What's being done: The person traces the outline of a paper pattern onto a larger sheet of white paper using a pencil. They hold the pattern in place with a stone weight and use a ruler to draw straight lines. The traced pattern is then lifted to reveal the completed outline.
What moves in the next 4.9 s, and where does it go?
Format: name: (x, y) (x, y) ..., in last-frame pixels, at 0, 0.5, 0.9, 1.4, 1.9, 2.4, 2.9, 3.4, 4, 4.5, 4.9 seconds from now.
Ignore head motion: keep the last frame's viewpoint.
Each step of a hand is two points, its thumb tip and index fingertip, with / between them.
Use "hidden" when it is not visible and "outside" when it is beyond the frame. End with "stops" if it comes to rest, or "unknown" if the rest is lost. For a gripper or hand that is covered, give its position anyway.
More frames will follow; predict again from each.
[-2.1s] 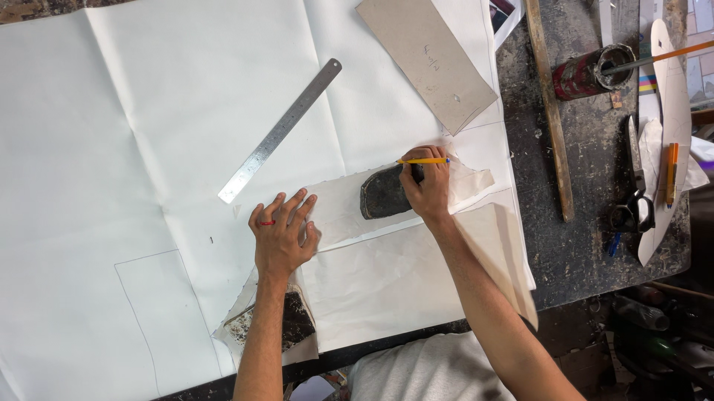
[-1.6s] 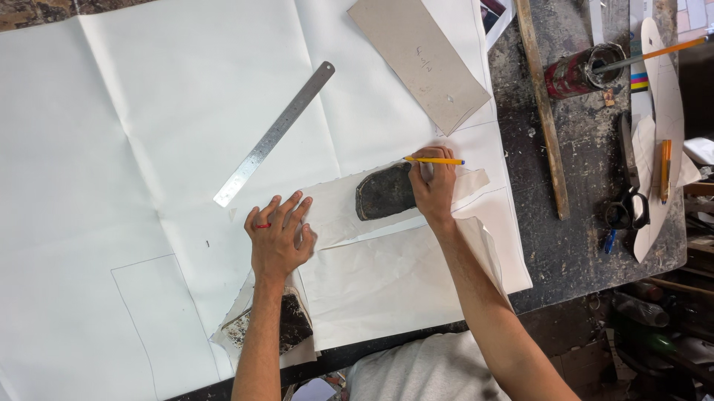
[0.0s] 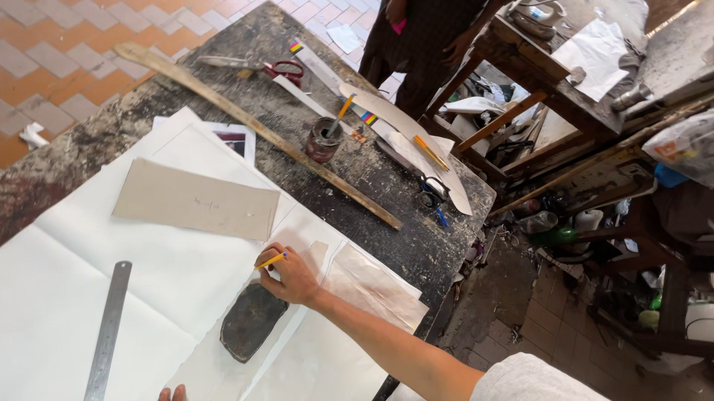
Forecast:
yellow pen: (270, 262) (266, 263) (267, 271) (265, 257) (266, 255) (275, 247) (269, 250) (269, 251) (276, 243) stops
right hand: (263, 273)/(260, 267) (261, 278)/(258, 272) (255, 282)/(254, 269) (254, 267)/(253, 259) (257, 271)/(254, 266) (263, 261)/(262, 254) (262, 264)/(259, 260) (264, 267)/(260, 259) (267, 257)/(266, 247) stops

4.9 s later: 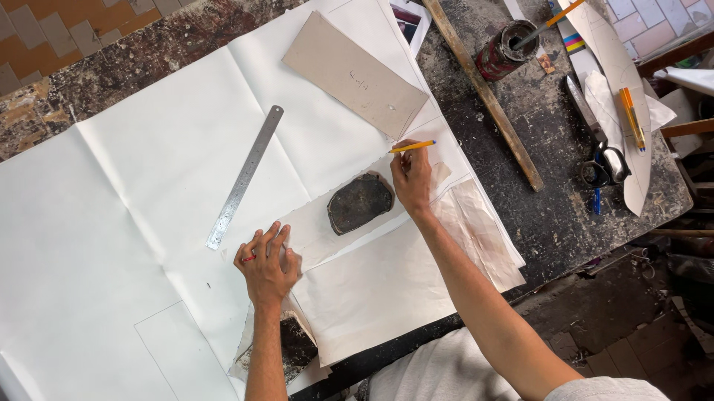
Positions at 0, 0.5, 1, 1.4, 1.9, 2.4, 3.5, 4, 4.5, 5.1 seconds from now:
yellow pen: (412, 147) (417, 145) (420, 145) (423, 146) (426, 141) hidden (499, 182) (485, 195) (492, 200) (492, 200)
left hand: (287, 251)/(287, 229) (287, 252)/(287, 230) (288, 252)/(286, 230) (288, 253)/(286, 231) (292, 245)/(290, 225) (270, 258)/(267, 229) (294, 238)/(290, 215) (285, 245)/(282, 221) stops
right hand: (399, 156)/(401, 147) (402, 154)/(403, 145) (406, 154)/(408, 144) (407, 152)/(410, 142) (418, 143)/(422, 134) (388, 165)/(375, 159) (521, 202)/(530, 197) (515, 212)/(523, 207) (408, 313)/(413, 304) outside

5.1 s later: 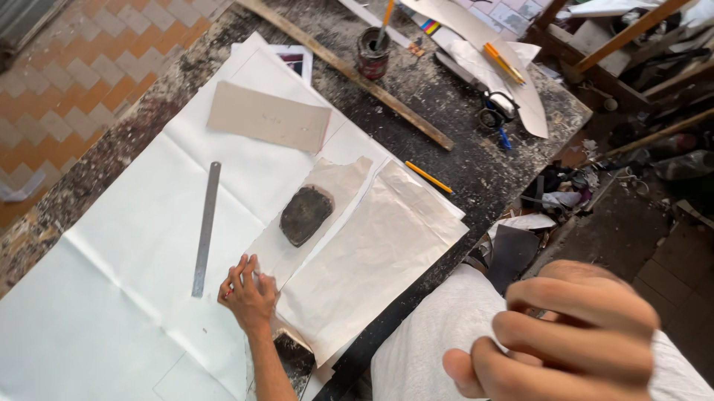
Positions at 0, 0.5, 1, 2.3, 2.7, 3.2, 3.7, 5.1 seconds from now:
left hand: (261, 276)/(253, 259) (262, 277)/(255, 260) (256, 277)/(248, 260) (362, 231)/(349, 210) (389, 237)/(377, 215) (390, 237)/(379, 216) (391, 237)/(379, 217) (357, 293)/(339, 275)
right hand: (441, 332)/(499, 353) (411, 282)/(409, 265) (398, 275)/(397, 262) (422, 279)/(422, 266) (432, 216)/(433, 204) (425, 220)/(423, 199) (425, 218)/(423, 197) (430, 218)/(430, 197)

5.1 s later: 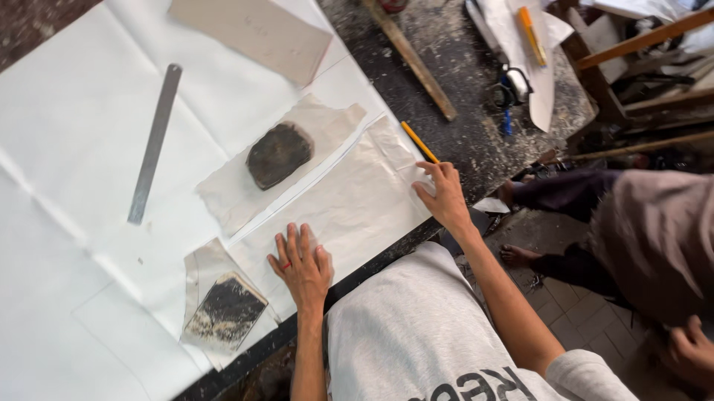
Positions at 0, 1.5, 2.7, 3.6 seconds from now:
rounded dark stone weight: (279, 155) (269, 157) (371, 227) (575, 109)
speckled square stone weight: (226, 313) (223, 306) (223, 291) (380, 174)
left hand: (320, 248)/(305, 227) (265, 316)/(204, 297) (254, 298)/(200, 287) (380, 190)/(355, 167)
right hand: (414, 187)/(419, 165) (285, 180)/(256, 151) (370, 241)/(365, 204) (556, 126)/(602, 97)

